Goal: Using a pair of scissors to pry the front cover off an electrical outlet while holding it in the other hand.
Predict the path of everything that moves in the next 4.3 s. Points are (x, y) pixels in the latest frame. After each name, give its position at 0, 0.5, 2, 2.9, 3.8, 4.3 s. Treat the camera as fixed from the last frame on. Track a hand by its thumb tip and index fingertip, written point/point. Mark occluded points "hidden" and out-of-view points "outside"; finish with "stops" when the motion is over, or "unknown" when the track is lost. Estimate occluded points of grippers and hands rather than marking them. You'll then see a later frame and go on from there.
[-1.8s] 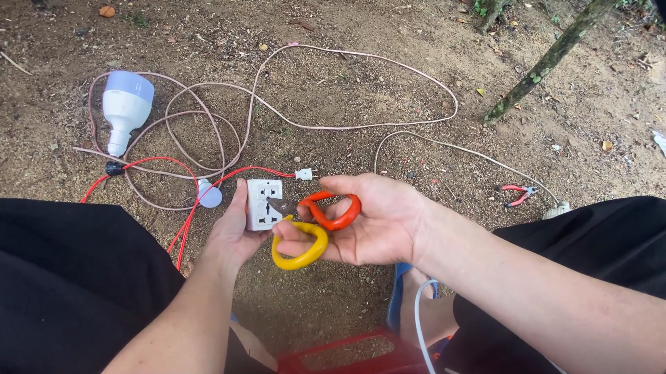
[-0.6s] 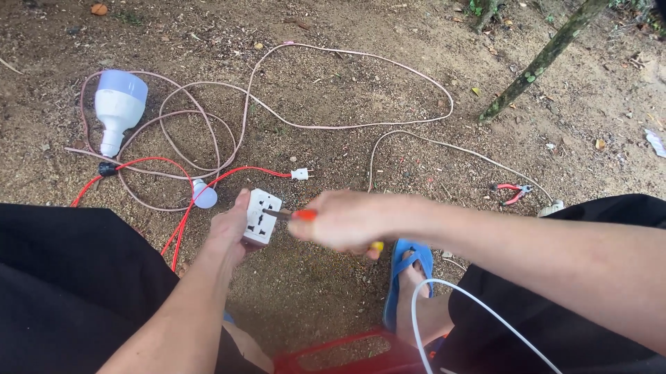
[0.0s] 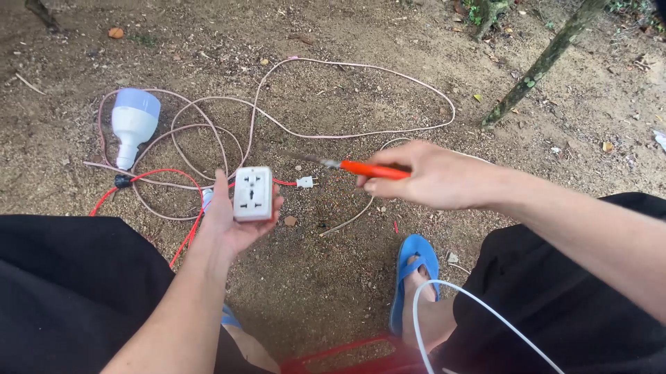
white and orange electrical outlet: (253, 194) (291, 134) (315, 136) (308, 136) stops
scissors with orange and yellow handles: (349, 167) (365, 255) (353, 265) stops
left hand: (223, 170)/(266, 182) (260, 115)/(292, 118) (314, 129)/(312, 119) (298, 131)/(304, 128) (264, 126)/(292, 121) (266, 129)/(290, 125)
right hand: (372, 191)/(365, 189) (361, 287)/(366, 258) (322, 153)/(325, 155) (312, 158)/(328, 147) (319, 171)/(329, 121) (319, 173)/(329, 124)

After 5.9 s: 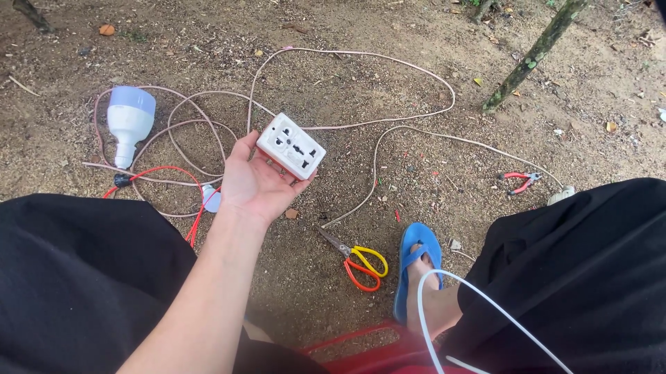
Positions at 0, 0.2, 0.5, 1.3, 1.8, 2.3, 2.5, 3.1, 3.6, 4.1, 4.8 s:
white and orange electrical outlet: (290, 148) (295, 147) (299, 158) (315, 194) (312, 186) (306, 178) (305, 173) (310, 173) (304, 176) (266, 209) (296, 212)
left hand: (254, 134)/(279, 131) (255, 136)/(282, 132) (265, 141)/(293, 143) (297, 177)/(306, 187) (308, 181)/(306, 176) (307, 176)/(305, 166) (303, 173)/(304, 162) (314, 169)/(304, 163) (310, 170)/(296, 168) (264, 192)/(259, 204) (299, 193)/(286, 211)

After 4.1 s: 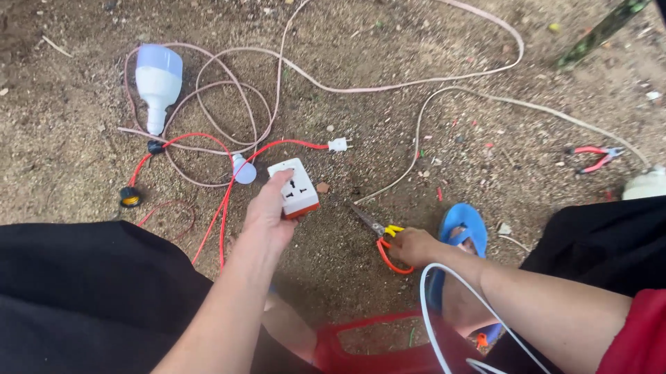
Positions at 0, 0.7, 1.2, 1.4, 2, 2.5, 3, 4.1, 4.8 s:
white and orange electrical outlet: (295, 188) (327, 190) (298, 176) (299, 170) (295, 166) (274, 155) (282, 141) (300, 157) (306, 157)
scissors with orange and yellow handles: (386, 237) (386, 245) (372, 195) (373, 186) (357, 213) (332, 251) (350, 235) (364, 194) (364, 183)
left hand: (293, 171)/(288, 181) (331, 170)/(317, 188) (295, 166)/(285, 174) (288, 161)/(288, 169) (269, 152)/(277, 161) (243, 158)/(265, 151) (250, 146)/(273, 144) (278, 143)/(287, 149) (282, 142)/(290, 149)
right hand: (388, 249)/(391, 248) (399, 262)/(411, 246) (375, 213)/(377, 214) (376, 161)/(371, 211) (356, 183)/(355, 241) (307, 290)/(365, 269) (371, 197)/(362, 264) (364, 162)/(364, 224) (380, 153)/(373, 190)

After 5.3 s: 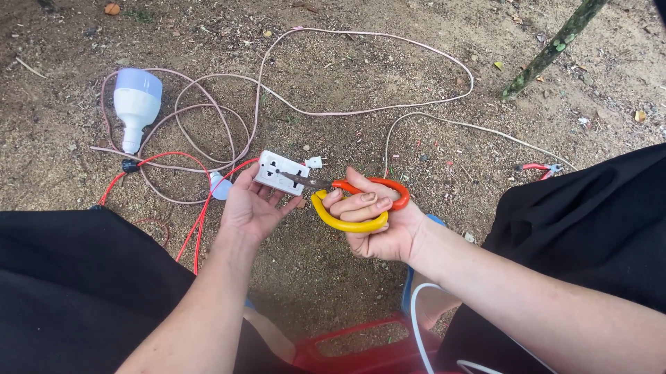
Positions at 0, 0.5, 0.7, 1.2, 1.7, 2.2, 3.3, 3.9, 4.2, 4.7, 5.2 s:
white and orange electrical outlet: (282, 173) (281, 174) (283, 174) (286, 178) (285, 199) (282, 186) (284, 178) (285, 177) (284, 178) (289, 183) (294, 184)
scissors with orange and yellow handles: (331, 193) (330, 193) (330, 193) (330, 196) (336, 202) (347, 203) (339, 194) (336, 192) (335, 193) (335, 195) (336, 199)
left hand: (257, 164)/(266, 169) (257, 167)/(266, 170) (258, 168)/(267, 171) (264, 167)/(272, 171) (267, 179)/(271, 192) (261, 173)/(272, 181) (264, 168)/(271, 171) (263, 170)/(270, 172) (265, 170)/(272, 172) (271, 170)/(278, 171) (273, 171)/(278, 174)
right hand: (349, 169)/(341, 191) (348, 170)/(339, 192) (349, 171)/(340, 193) (342, 171)/(333, 201) (343, 221)/(365, 200) (338, 173)/(349, 232) (350, 161)/(345, 201) (348, 161)/(342, 197) (348, 162)/(341, 199) (344, 162)/(336, 201) (336, 165)/(338, 215)

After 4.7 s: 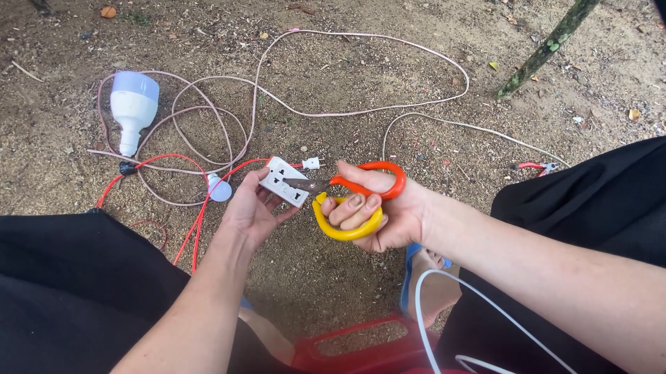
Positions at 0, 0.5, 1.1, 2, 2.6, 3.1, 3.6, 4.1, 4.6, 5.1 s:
white and orange electrical outlet: (285, 182) (290, 183) (290, 187) (280, 224) (275, 188) (278, 185) (281, 187) (282, 197) (274, 224) (267, 201)
scissors with orange and yellow handles: (331, 193) (332, 197) (332, 203) (332, 225) (331, 205) (327, 205) (326, 204) (326, 214) (334, 223) (328, 211)
left hand: (267, 170)/(275, 170) (269, 170)/(274, 174) (272, 172)/(278, 176) (283, 201)/(263, 211) (253, 176)/(264, 184) (254, 174)/(263, 183) (259, 175)/(266, 183) (271, 176)/(270, 187) (277, 195)/(259, 208) (231, 159)/(272, 180)
right hand: (339, 160)/(332, 199) (332, 163)/(334, 213) (326, 171)/(334, 223) (345, 242)/(358, 224) (331, 174)/(330, 219) (333, 177)/(328, 209) (336, 176)/(329, 205) (314, 207)/(337, 248) (337, 236)/(359, 221) (316, 204)/(341, 248)

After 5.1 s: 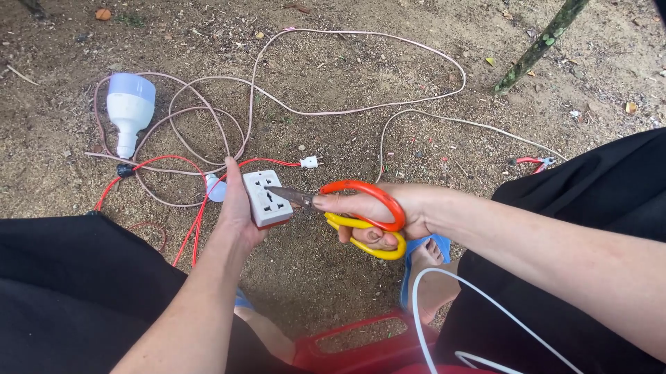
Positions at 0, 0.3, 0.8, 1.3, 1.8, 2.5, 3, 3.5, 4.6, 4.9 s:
white and orange electrical outlet: (267, 198) (269, 202) (269, 209) (256, 195) (258, 187) (261, 187) (267, 195) (270, 211) (270, 216) (269, 205)
scissors with orange and yellow handles: (328, 207) (330, 208) (335, 216) (344, 196) (327, 197) (325, 198) (321, 203) (324, 221) (344, 208) (331, 221)
left hand: (231, 157)/(272, 177) (247, 154)/(271, 187) (255, 167)/(277, 196) (245, 168)/(266, 169) (241, 161)/(263, 155) (240, 165)/(256, 152) (239, 170)/(258, 160) (240, 181)/(256, 194) (245, 192)/(279, 191) (241, 181)/(274, 178)
right hand: (316, 199)/(341, 243) (321, 208)/(353, 243) (327, 233)/(366, 238) (334, 181)/(356, 233) (333, 167)/(336, 208) (338, 171)/(334, 193) (332, 180)/(323, 202) (312, 204)/(333, 256) (335, 193)/(353, 249) (328, 183)/(334, 255)

